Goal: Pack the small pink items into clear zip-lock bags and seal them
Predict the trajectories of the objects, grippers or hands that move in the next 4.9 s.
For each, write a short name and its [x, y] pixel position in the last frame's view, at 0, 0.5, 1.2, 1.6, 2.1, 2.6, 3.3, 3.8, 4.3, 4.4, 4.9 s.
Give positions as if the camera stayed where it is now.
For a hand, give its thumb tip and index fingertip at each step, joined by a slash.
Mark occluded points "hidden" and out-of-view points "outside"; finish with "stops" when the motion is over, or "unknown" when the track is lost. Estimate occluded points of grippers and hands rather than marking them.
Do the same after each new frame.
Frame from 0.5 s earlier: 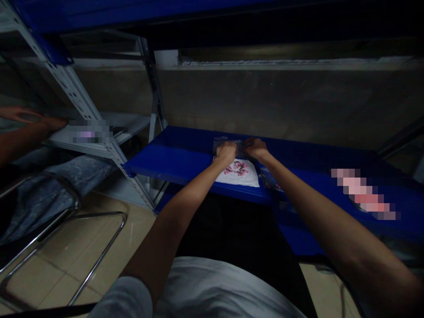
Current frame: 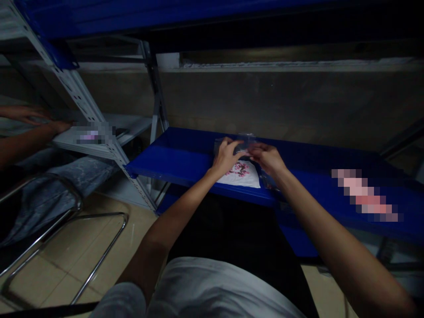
clear zip-lock bag: [246, 148] [248, 157] [246, 159] [244, 159] [241, 161] [240, 163] [229, 156] stops
left hand: [244, 152]/[242, 143] [241, 166]/[246, 162] [241, 162]/[239, 157] [234, 161]/[234, 153] [234, 156]/[233, 144] [247, 174]/[243, 151] [236, 161]/[233, 150] [236, 158]/[233, 153] [236, 160]/[234, 151] [237, 160]/[234, 151] [241, 162]/[238, 153]
right hand: [248, 150]/[250, 147] [254, 155]/[257, 145] [255, 156]/[263, 159] [254, 158]/[258, 160] [251, 157]/[257, 164] [242, 161]/[247, 169] [242, 171]/[240, 172] [243, 171]/[239, 174] [243, 168]/[241, 171] [245, 166]/[243, 168] [268, 155]/[270, 155]

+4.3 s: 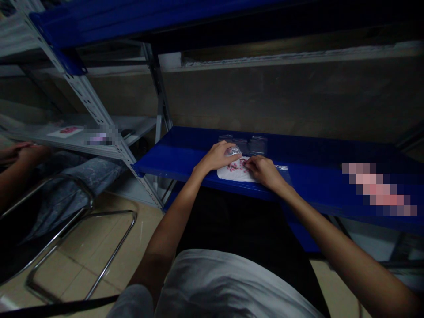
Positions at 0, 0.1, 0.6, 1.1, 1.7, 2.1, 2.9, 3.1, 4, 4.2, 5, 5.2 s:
clear zip-lock bag: [233, 151] [233, 151] [236, 152] [247, 160] [248, 160] [244, 157] [245, 157] stops
left hand: [241, 156]/[238, 147] [241, 156]/[238, 147] [246, 158]/[243, 149] [255, 167]/[256, 159] [258, 168]/[259, 161] [253, 163]/[250, 155] [251, 163]/[248, 156] [251, 166]/[249, 159] stops
right hand: [248, 164]/[246, 167] [250, 162]/[249, 164] [273, 150]/[275, 150] [255, 156]/[258, 155] [253, 155]/[251, 159] [261, 168]/[257, 170] [255, 170]/[253, 172] [257, 160]/[256, 163] [256, 167]/[253, 168] [256, 168]/[252, 170] [254, 156]/[254, 160] [252, 167]/[251, 169]

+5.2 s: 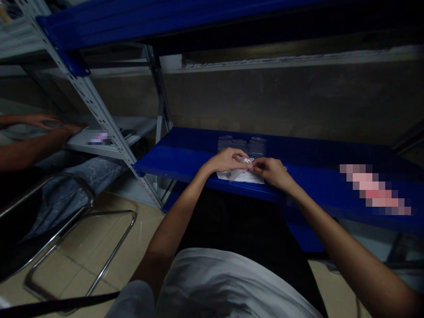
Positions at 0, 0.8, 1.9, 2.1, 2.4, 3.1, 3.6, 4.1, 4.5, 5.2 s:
clear zip-lock bag: [245, 161] [246, 163] [245, 162] [246, 162] [246, 162] [244, 160] [243, 161] [247, 161] [246, 167] [251, 168]
left hand: [251, 168]/[249, 162] [254, 170]/[252, 163] [249, 168]/[248, 162] [250, 168]/[248, 162] [252, 170]/[250, 164] [248, 167]/[246, 161] [249, 167]/[246, 161] [252, 167]/[251, 161] [251, 160]/[251, 155] [250, 158]/[247, 159]
right hand: [251, 167]/[250, 169] [251, 159]/[251, 161] [255, 168]/[252, 169] [256, 161]/[255, 164] [248, 161]/[249, 164] [247, 171]/[245, 172] [253, 162]/[252, 164] [251, 157]/[252, 165] [251, 162]/[253, 166] [259, 159]/[263, 155]

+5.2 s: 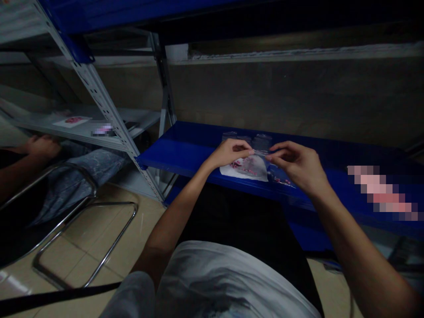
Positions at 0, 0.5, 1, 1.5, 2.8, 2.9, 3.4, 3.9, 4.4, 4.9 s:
clear zip-lock bag: [256, 164] [256, 162] [257, 161] [264, 157] [296, 162] [302, 159] [326, 174] [318, 176] stops
left hand: [255, 154]/[252, 155] [257, 150]/[254, 153] [255, 152]/[252, 154] [257, 153]/[254, 156] [274, 157]/[276, 160] [283, 155]/[283, 158] [305, 166]/[306, 158] [296, 179]/[289, 171] [295, 174]/[286, 173] [263, 147]/[261, 143]
right hand: [265, 156]/[269, 151] [267, 151]/[268, 155] [266, 152]/[268, 157] [263, 154]/[265, 159] [278, 156]/[284, 162] [286, 156]/[289, 160] [318, 172]/[317, 171] [313, 175]/[316, 165] [305, 179]/[300, 173] [271, 147]/[275, 143]

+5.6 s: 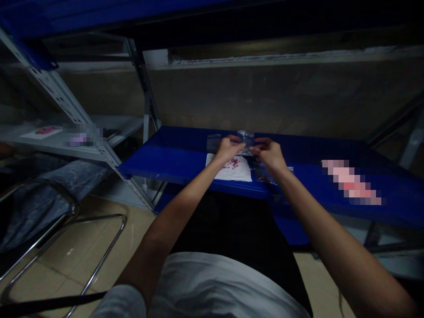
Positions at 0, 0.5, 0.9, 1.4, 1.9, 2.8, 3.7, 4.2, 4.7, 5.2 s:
clear zip-lock bag: [245, 143] [236, 154] [236, 156] [235, 155] [234, 158] [232, 159] [222, 156] [229, 161] [231, 163] [225, 157]
left hand: [244, 144]/[241, 141] [234, 154]/[236, 150] [231, 159]/[230, 148] [245, 164]/[235, 145] [241, 166]/[235, 148] [241, 165]/[234, 150] [231, 160]/[224, 152] [239, 167]/[239, 164] [240, 169]/[241, 165] [233, 161]/[231, 157]
right hand: [248, 148]/[253, 141] [243, 149]/[245, 149] [246, 152]/[251, 153] [239, 155]/[246, 161] [238, 156]/[244, 163] [239, 155]/[236, 159] [241, 164]/[238, 165] [239, 159]/[237, 162] [237, 157]/[235, 160] [237, 168]/[233, 169]

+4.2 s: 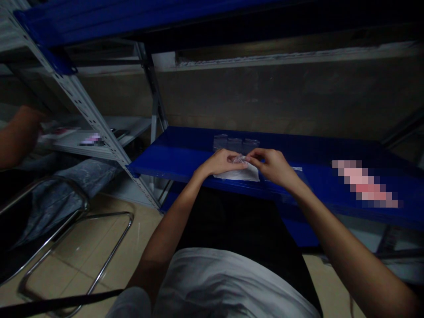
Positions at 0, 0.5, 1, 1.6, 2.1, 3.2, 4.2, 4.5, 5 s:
left hand: [248, 167]/[247, 164] [249, 168]/[249, 165] [241, 161]/[238, 157] [245, 165]/[242, 162] [247, 165]/[243, 164] [247, 167]/[243, 165] [240, 162]/[238, 159] [241, 163]/[238, 160] [244, 164]/[240, 161]
right hand: [247, 159]/[245, 162] [245, 156]/[243, 159] [244, 168]/[241, 169] [247, 158]/[245, 160] [244, 155]/[243, 158] [245, 156]/[246, 159] [238, 167]/[235, 168] [239, 167]/[236, 168] [243, 157]/[242, 159]

